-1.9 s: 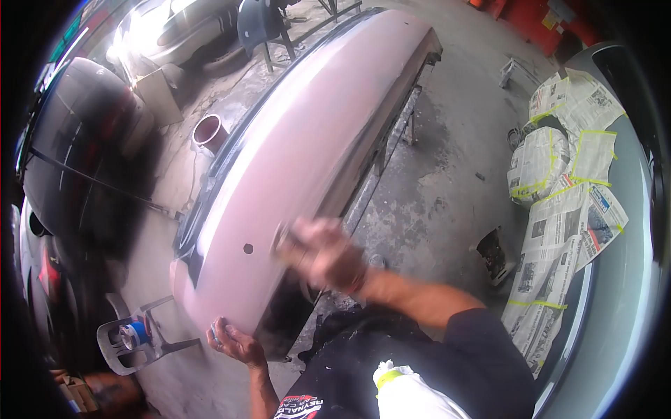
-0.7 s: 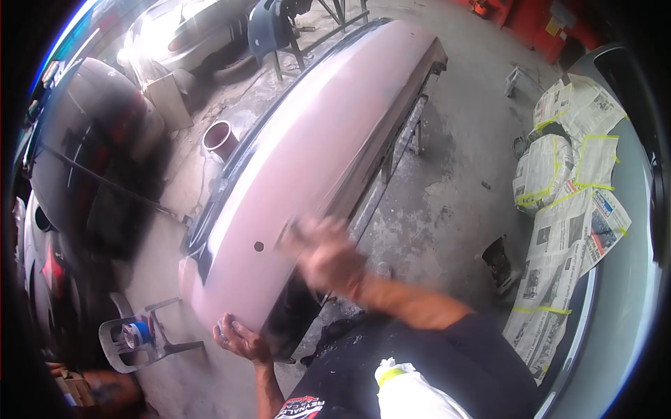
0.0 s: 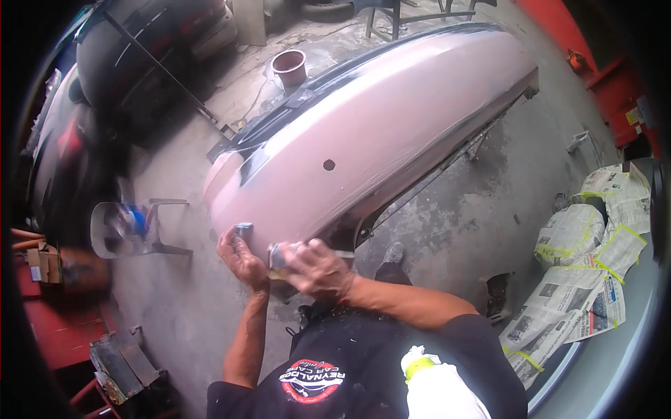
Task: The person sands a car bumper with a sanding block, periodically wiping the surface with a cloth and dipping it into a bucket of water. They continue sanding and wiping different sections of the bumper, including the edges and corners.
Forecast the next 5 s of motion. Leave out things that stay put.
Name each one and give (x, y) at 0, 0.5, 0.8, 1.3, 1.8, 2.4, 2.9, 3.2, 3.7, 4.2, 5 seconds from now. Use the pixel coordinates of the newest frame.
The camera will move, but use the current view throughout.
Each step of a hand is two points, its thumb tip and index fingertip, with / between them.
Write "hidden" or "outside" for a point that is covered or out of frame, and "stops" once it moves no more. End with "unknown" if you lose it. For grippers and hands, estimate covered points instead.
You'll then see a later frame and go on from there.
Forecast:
sanding block wrapped in gray sandpaper: (296, 259) (328, 228) (321, 226) (281, 255) (342, 194) (259, 277) (243, 279) (254, 279) (257, 279) (364, 181) (386, 169)
small blue-green cloth: (241, 231) (224, 231) (218, 214) stops
left hand: (238, 239)/(234, 228) (236, 247)/(232, 229) (224, 235)/(219, 217) (228, 235)/(225, 210) (230, 233)/(226, 210) (231, 235)/(225, 211) (235, 232)/(227, 208) (234, 237)/(225, 208) (235, 234)/(226, 207) (232, 236)/(226, 211) (228, 234)/(223, 210)
right hand: (291, 273)/(282, 264) (325, 248)/(322, 241) (323, 242)/(321, 237) (283, 279)/(279, 272) (351, 204)/(335, 204) (259, 294)/(249, 290) (248, 291)/(241, 287) (261, 289)/(247, 289) (263, 289)/(251, 290) (365, 195)/(360, 195) (391, 187)/(383, 184)

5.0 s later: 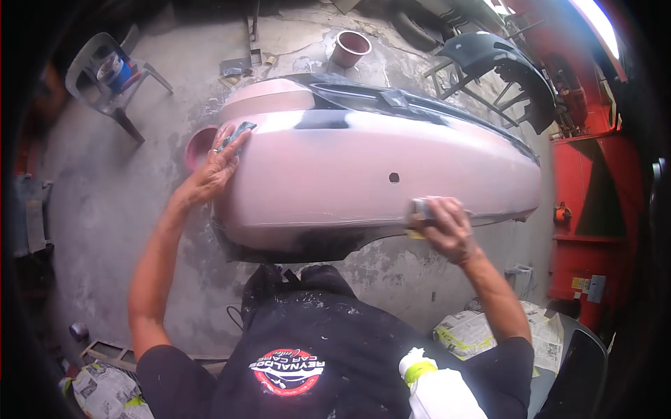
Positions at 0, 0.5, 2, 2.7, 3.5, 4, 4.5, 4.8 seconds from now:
sanding block wrapped in gray sandpaper: (428, 214) (228, 220) (528, 212) (487, 229) (542, 206) (530, 228) (465, 292) (485, 265)
small blue-green cloth: (240, 132) (240, 133) (449, 184) (468, 180) (531, 206) (535, 204) (536, 202) (544, 200)
left hand: (235, 161)/(249, 134) (238, 161)/(251, 133) (443, 222)/(450, 192) (457, 208)/(467, 188) (526, 219)/(531, 217) (539, 209)/(540, 212) (533, 207)/(531, 205) (539, 208)/(542, 201)
right hand: (420, 228)/(419, 223) (219, 249)/(220, 239) (525, 211)/(531, 206) (485, 235)/(487, 218) (542, 206)/(544, 204) (531, 227)/(528, 228) (464, 292)/(462, 293) (486, 264)/(484, 265)

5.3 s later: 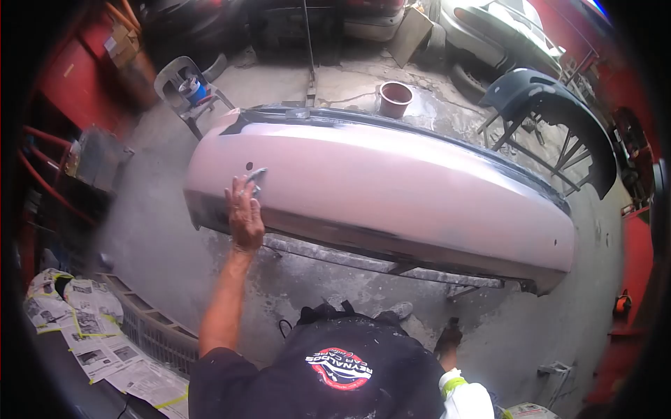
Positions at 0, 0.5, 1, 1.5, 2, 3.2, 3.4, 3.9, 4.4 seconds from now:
sanding block wrapped in gray sandpaper: (452, 329) (436, 361) (452, 339) (446, 387) (434, 385) (528, 283) (520, 272) (494, 281) (535, 286)
small blue-green cloth: (255, 180) (189, 177) (394, 220) (556, 265) (363, 295) hidden hidden (555, 246) (556, 244)
left hand: (253, 200)/(253, 183) (190, 177)/(189, 176) (400, 249)/(401, 227) (542, 284)/(553, 270) (368, 300)/(372, 293) (562, 294)/(556, 286) (548, 281)/(541, 269) (546, 261)/(559, 252) (544, 261)/(556, 253)
right hand: (477, 321)/(472, 330) (468, 312)/(469, 318) (448, 330)/(449, 333) (442, 384)/(444, 387) (431, 384)/(431, 386) (535, 279)/(523, 280) (518, 274)/(507, 273) (497, 275)/(503, 283) (541, 282)/(533, 287)

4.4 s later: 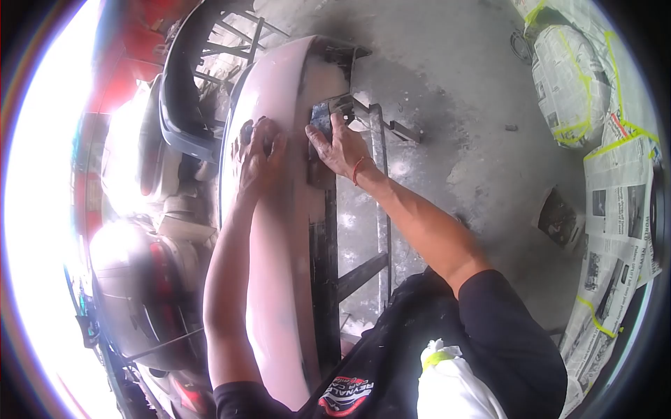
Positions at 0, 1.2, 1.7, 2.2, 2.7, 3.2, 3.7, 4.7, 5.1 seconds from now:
sanding block wrapped in gray sandpaper: (323, 128) (322, 197) (321, 216) (323, 182) (317, 133) (316, 182) (307, 110) (318, 204) (318, 193)
right hand: (310, 128)/(329, 122) (314, 209)/(334, 180) (316, 223)/(331, 195) (317, 186)/(336, 163) (306, 151)/(328, 136) (308, 186)/(327, 158) (308, 125)/(319, 100) (310, 210)/(326, 184) (313, 199)/(330, 173)

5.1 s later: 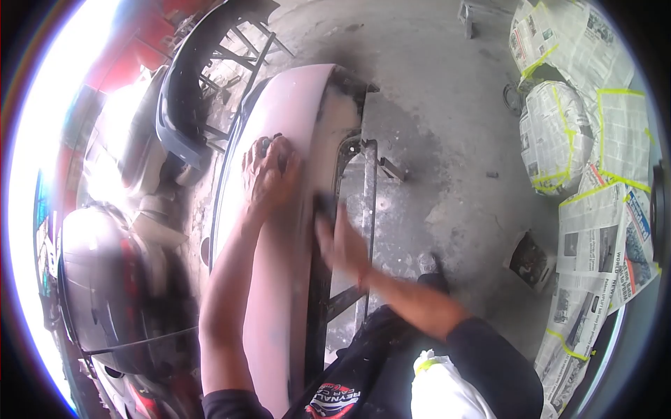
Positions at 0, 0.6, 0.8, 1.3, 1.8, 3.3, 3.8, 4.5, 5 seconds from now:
sanding block wrapped in gray sandpaper: (325, 217) (322, 234) (330, 168) (331, 166) (323, 242) (327, 193) (320, 247) (321, 244) (325, 177)
right hand: (320, 221)/(337, 199) (317, 240)/(333, 210) (322, 182)/(339, 167) (319, 186)/(335, 168) (319, 240)/(333, 212) (320, 204)/(336, 181) (313, 236)/(327, 204) (313, 237)/(326, 210) (320, 184)/(330, 168)

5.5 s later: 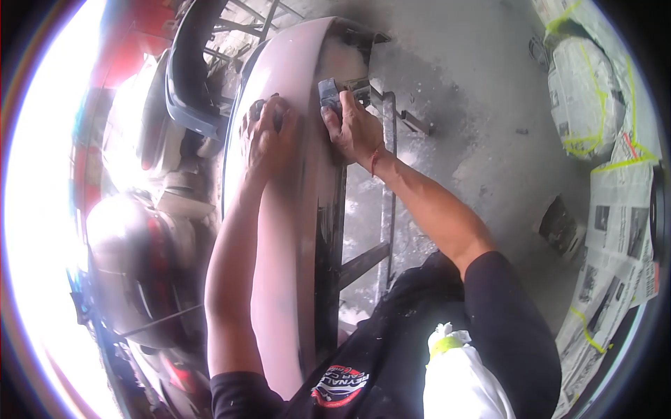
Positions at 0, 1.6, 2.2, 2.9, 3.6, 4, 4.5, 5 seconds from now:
sanding block wrapped in gray sandpaper: (331, 105) (317, 111) (309, 227) (326, 180) (330, 180) (332, 141) (354, 91) (438, 155)
left hand: (292, 116)/(281, 101) (275, 115)/(275, 101) (278, 111)/(278, 100) (276, 111)/(277, 97) (287, 115)/(277, 99) (283, 113)/(277, 98) (279, 113)/(275, 99) (269, 120)/(268, 108)
right hand: (327, 114)/(339, 108) (321, 135)/(314, 115) (316, 241)/(299, 218) (318, 188)/(331, 162) (327, 185)/(331, 162) (328, 146)/(332, 138) (348, 95)/(353, 97) (442, 119)/(414, 134)

